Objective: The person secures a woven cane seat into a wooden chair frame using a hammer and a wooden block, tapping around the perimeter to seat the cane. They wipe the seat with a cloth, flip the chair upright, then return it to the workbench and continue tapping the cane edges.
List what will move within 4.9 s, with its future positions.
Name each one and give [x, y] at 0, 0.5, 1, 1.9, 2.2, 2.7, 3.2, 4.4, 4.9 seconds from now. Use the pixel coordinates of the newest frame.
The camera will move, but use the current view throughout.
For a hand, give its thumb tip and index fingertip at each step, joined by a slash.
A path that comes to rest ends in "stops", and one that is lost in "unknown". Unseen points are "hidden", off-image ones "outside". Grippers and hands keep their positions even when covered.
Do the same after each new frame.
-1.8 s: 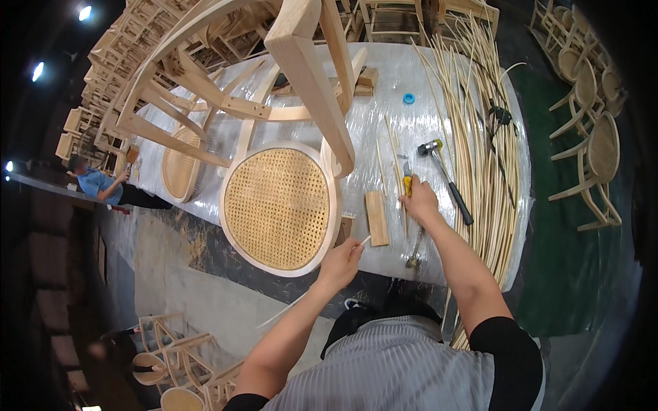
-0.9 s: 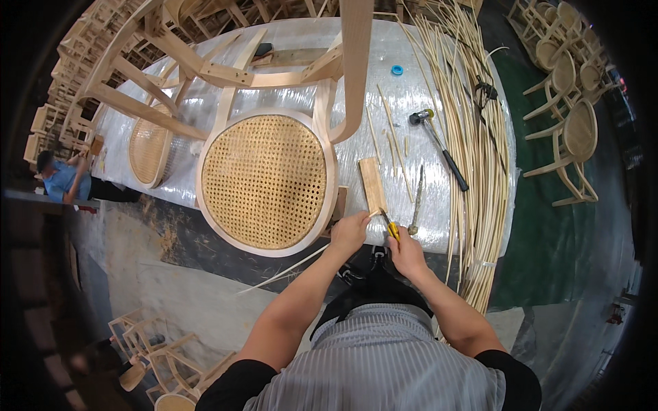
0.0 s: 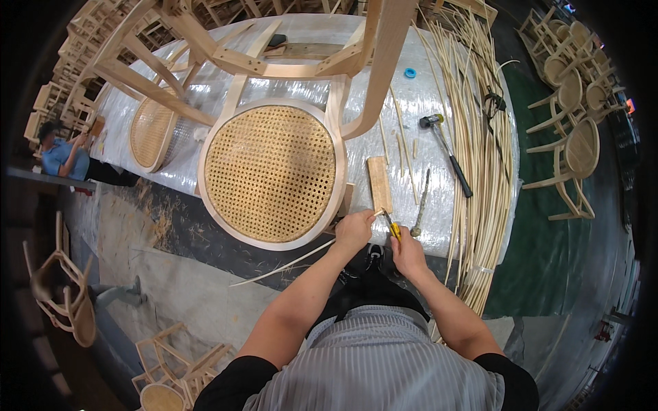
yellow utility knife: [394, 227] [394, 227] [398, 228] [415, 218] [429, 185] [428, 182] [434, 188] stops
thin rattan spline strip: [306, 255] [307, 257] [308, 261] [305, 257] [272, 240] [181, 206] [120, 252] [212, 130] [198, 129]
left hand: [374, 216]/[373, 214] [373, 217]/[373, 217] [371, 226]/[376, 217] [371, 225]/[370, 224] [338, 229]/[341, 222] [242, 178]/[240, 169] [99, 153]/[110, 136] [205, 140]/[213, 129] [223, 133]/[233, 114]
right hand: [393, 238]/[397, 229] [393, 237]/[400, 234] [396, 238]/[403, 234] [408, 229]/[414, 220] [427, 197]/[434, 179] [428, 185]/[429, 172] [298, 174]/[296, 169] [256, 139]/[257, 132] [270, 150]/[272, 146]

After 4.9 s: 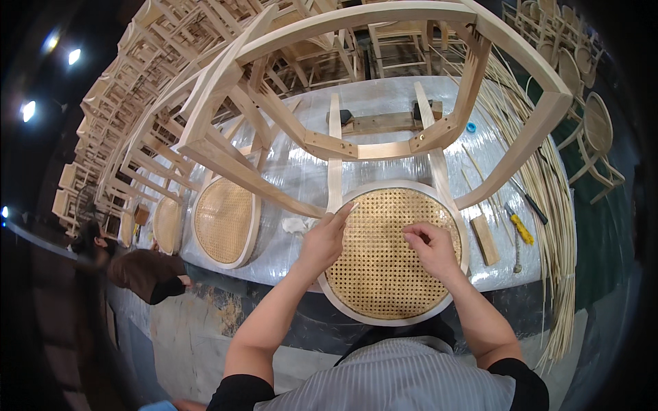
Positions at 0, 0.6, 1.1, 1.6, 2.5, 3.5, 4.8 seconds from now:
thin rattan spline strip: [311, 226] [300, 231] [341, 209] [378, 188] [382, 190] [379, 194] hidden
left hand: [343, 227]/[348, 205] [346, 200]/[350, 193] [362, 193]/[368, 187] [362, 194]/[375, 187] [360, 199]/[376, 190] [360, 202]/[376, 192] [358, 204]/[379, 194]
right hand: [405, 237]/[403, 232] [405, 210]/[404, 208] [424, 181]/[422, 179] [427, 170]/[426, 168] [403, 174]/[402, 172] [385, 195]/[389, 185] [524, 206]/[527, 198]

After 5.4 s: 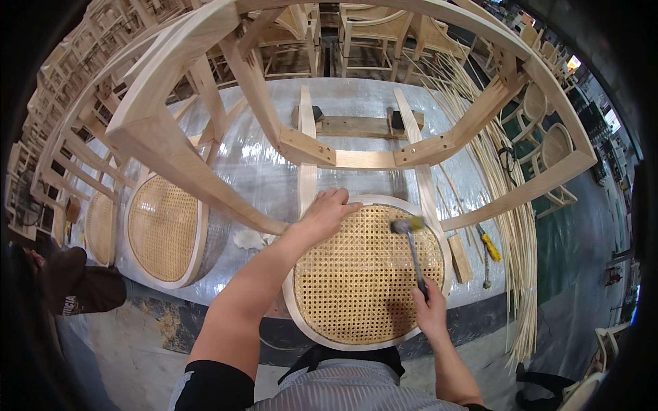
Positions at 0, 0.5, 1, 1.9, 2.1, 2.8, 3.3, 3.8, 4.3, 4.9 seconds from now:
thin rattan spline strip: hidden hidden hidden hidden hidden [266, 265] [261, 336] [264, 330] [263, 331] [261, 334]
black-handled mallet with black and yellow head: [415, 259] [388, 232] [387, 230] [389, 236] [390, 230] [383, 235] [381, 237] [404, 231] [378, 231] [371, 235]
left hand: [335, 214]/[360, 206] [337, 217]/[358, 207] [339, 217]/[356, 206] [343, 216]/[360, 208] [340, 216]/[355, 207] [306, 239]/[317, 214] [293, 255]/[303, 226] [305, 245]/[321, 217] stops
right hand: [415, 290]/[420, 279] [393, 260]/[397, 241] [394, 259]/[399, 239] [394, 262]/[399, 242] [390, 262]/[397, 240] [387, 259]/[390, 239] [384, 260]/[389, 239] [395, 256]/[404, 232] [390, 257]/[393, 234] [387, 258]/[389, 233]

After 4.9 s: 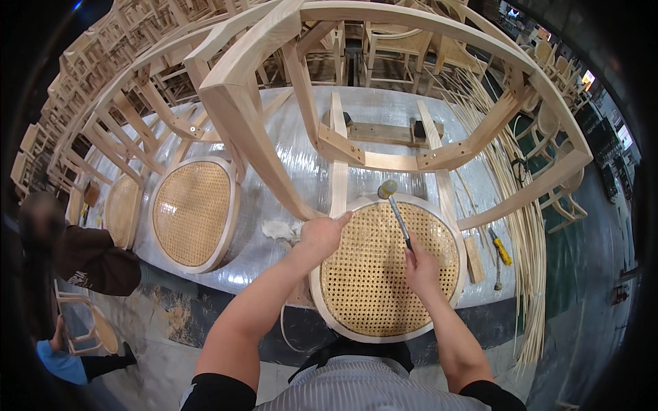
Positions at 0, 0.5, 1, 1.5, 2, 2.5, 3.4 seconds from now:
thin rattan spline strip: [283, 319] [286, 314] [284, 324] [299, 302] [287, 320] [281, 325] [281, 328]
black-handled mallet with black and yellow head: [401, 223] [414, 227] [409, 225] [396, 225] [398, 223] [410, 218] [403, 213]
left hand: [332, 233]/[351, 211] [334, 232]/[354, 210] [336, 228]/[351, 204] [344, 224]/[363, 203] [342, 222]/[363, 205] stops

